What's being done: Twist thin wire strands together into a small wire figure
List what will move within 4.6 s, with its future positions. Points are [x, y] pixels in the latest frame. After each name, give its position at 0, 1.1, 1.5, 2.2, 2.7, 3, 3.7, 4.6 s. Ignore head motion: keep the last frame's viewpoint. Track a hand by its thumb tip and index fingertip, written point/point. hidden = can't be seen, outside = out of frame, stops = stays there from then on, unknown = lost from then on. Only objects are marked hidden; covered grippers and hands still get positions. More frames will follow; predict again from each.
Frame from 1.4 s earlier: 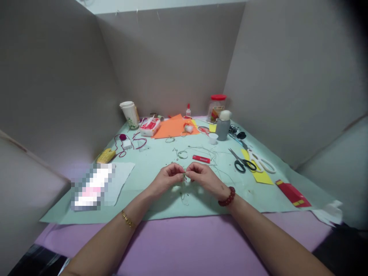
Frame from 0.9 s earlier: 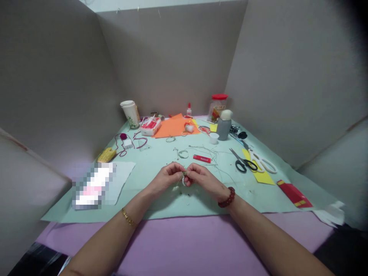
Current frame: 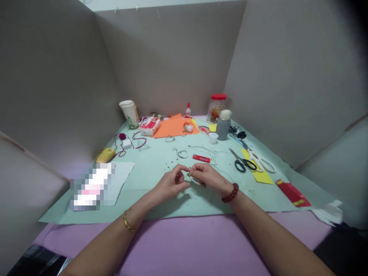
left hand: [189, 184]/[189, 173] [186, 178]/[186, 180] [185, 176]/[183, 179] [183, 169]/[179, 174] [184, 172]/[180, 176] stops
right hand: [189, 173]/[194, 176] [189, 176]/[195, 180] [190, 174]/[193, 176] [201, 156]/[199, 161] [188, 173]/[186, 174] [188, 173]/[184, 173] [187, 170]/[186, 172] [189, 171]/[190, 175]

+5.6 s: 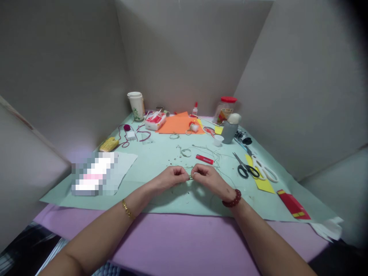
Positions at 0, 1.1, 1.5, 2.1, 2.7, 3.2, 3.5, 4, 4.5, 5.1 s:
thin green wire loop: [190, 177] [183, 165] [175, 164] [173, 164] [175, 167] [176, 168] [176, 168] [177, 170] [178, 170] [191, 170]
left hand: [191, 177]/[186, 180] [180, 161]/[179, 162] [172, 152]/[171, 153] [168, 151]/[168, 150] [172, 154]/[171, 155] [172, 154]/[171, 155] [172, 154]/[170, 156] [174, 154]/[172, 157] [175, 157]/[173, 160] [189, 170]/[186, 174]
right hand: [194, 176]/[194, 179] [185, 167]/[185, 169] [177, 173]/[174, 174] [184, 167]/[172, 175] [178, 173]/[175, 178] [177, 180]/[177, 179] [177, 181]/[176, 181] [179, 180]/[179, 181] [180, 182]/[182, 185] [194, 169]/[187, 166]

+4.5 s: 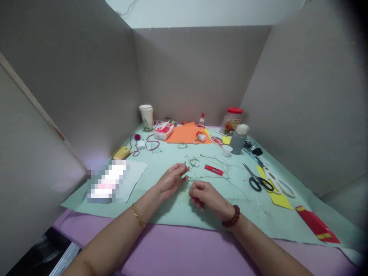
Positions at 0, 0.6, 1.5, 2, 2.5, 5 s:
thin green wire loop: [188, 180] [201, 181] [200, 181] stops
left hand: [186, 166]/[183, 170] [199, 180]/[196, 185] [196, 182]/[197, 184] [195, 182]/[195, 186] [195, 178]/[197, 181] [194, 183]/[194, 184]
right hand: [190, 193]/[192, 196] [204, 179]/[197, 177] [203, 179]/[204, 187] stops

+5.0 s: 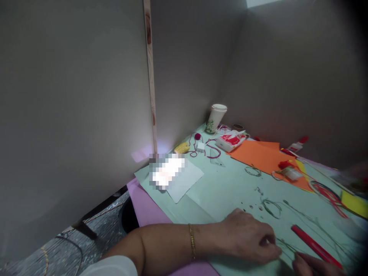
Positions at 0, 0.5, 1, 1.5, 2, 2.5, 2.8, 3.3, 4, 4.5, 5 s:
thin green wire loop: [286, 251] [287, 254] [287, 257] [288, 260] [291, 265] [294, 267] [290, 266] [290, 270] [289, 266] [292, 261] [297, 265]
left hand: [278, 249]/[272, 246] [289, 253]/[286, 245] [300, 265]/[288, 252] [286, 253]/[275, 256] [289, 255]/[275, 257] [293, 261]/[279, 258] [289, 260]/[276, 259] [286, 263]/[280, 270] [283, 257]/[276, 264] [284, 255]/[278, 261] [282, 252]/[282, 263]

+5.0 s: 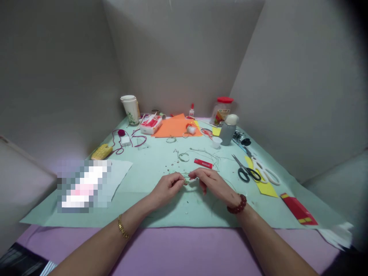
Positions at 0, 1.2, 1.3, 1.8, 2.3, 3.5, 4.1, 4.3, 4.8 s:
thin green wire loop: [189, 182] hidden hidden [185, 172] [179, 166] [185, 178] [183, 176] [183, 174] [181, 174]
red lighter: [203, 163] [203, 163] [203, 163] [203, 163] [207, 164] [239, 159] stops
left hand: [182, 181]/[185, 187] [184, 187]/[184, 189] [183, 186]/[183, 189] [177, 174]/[176, 181] [176, 169]/[173, 177] [184, 175]/[184, 181] [179, 176]/[181, 184] [178, 172]/[180, 179] [174, 167]/[173, 171]
right hand: [196, 171]/[190, 179] [192, 190]/[185, 189] [190, 188]/[185, 189] [199, 165]/[195, 164] [212, 162]/[211, 165] [188, 173]/[187, 178] [188, 174]/[186, 178] [189, 171]/[188, 171] [190, 171]/[188, 168]

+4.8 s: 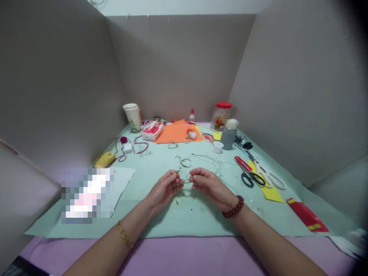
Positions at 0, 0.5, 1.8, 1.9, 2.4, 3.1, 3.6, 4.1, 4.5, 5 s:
thin green wire loop: [185, 181] [184, 182] [183, 185] [183, 184] [181, 186] [182, 185] [183, 185] [186, 185] [187, 185] [190, 191]
left hand: [178, 174]/[176, 177] [178, 174]/[177, 176] [177, 175]/[176, 174] [177, 175]/[176, 174] [178, 176]/[176, 175] [178, 176]/[176, 176] [178, 177]/[176, 178] [183, 181]/[183, 186] [185, 184]/[187, 190] [187, 187]/[189, 195]
right hand: [193, 177]/[192, 175] [192, 179]/[190, 175] [188, 179]/[191, 183] [188, 180]/[190, 183] [184, 187]/[186, 189] [189, 180]/[190, 185] [188, 183]/[191, 186] [189, 180]/[192, 187] [191, 182]/[188, 185] [192, 186]/[193, 190]

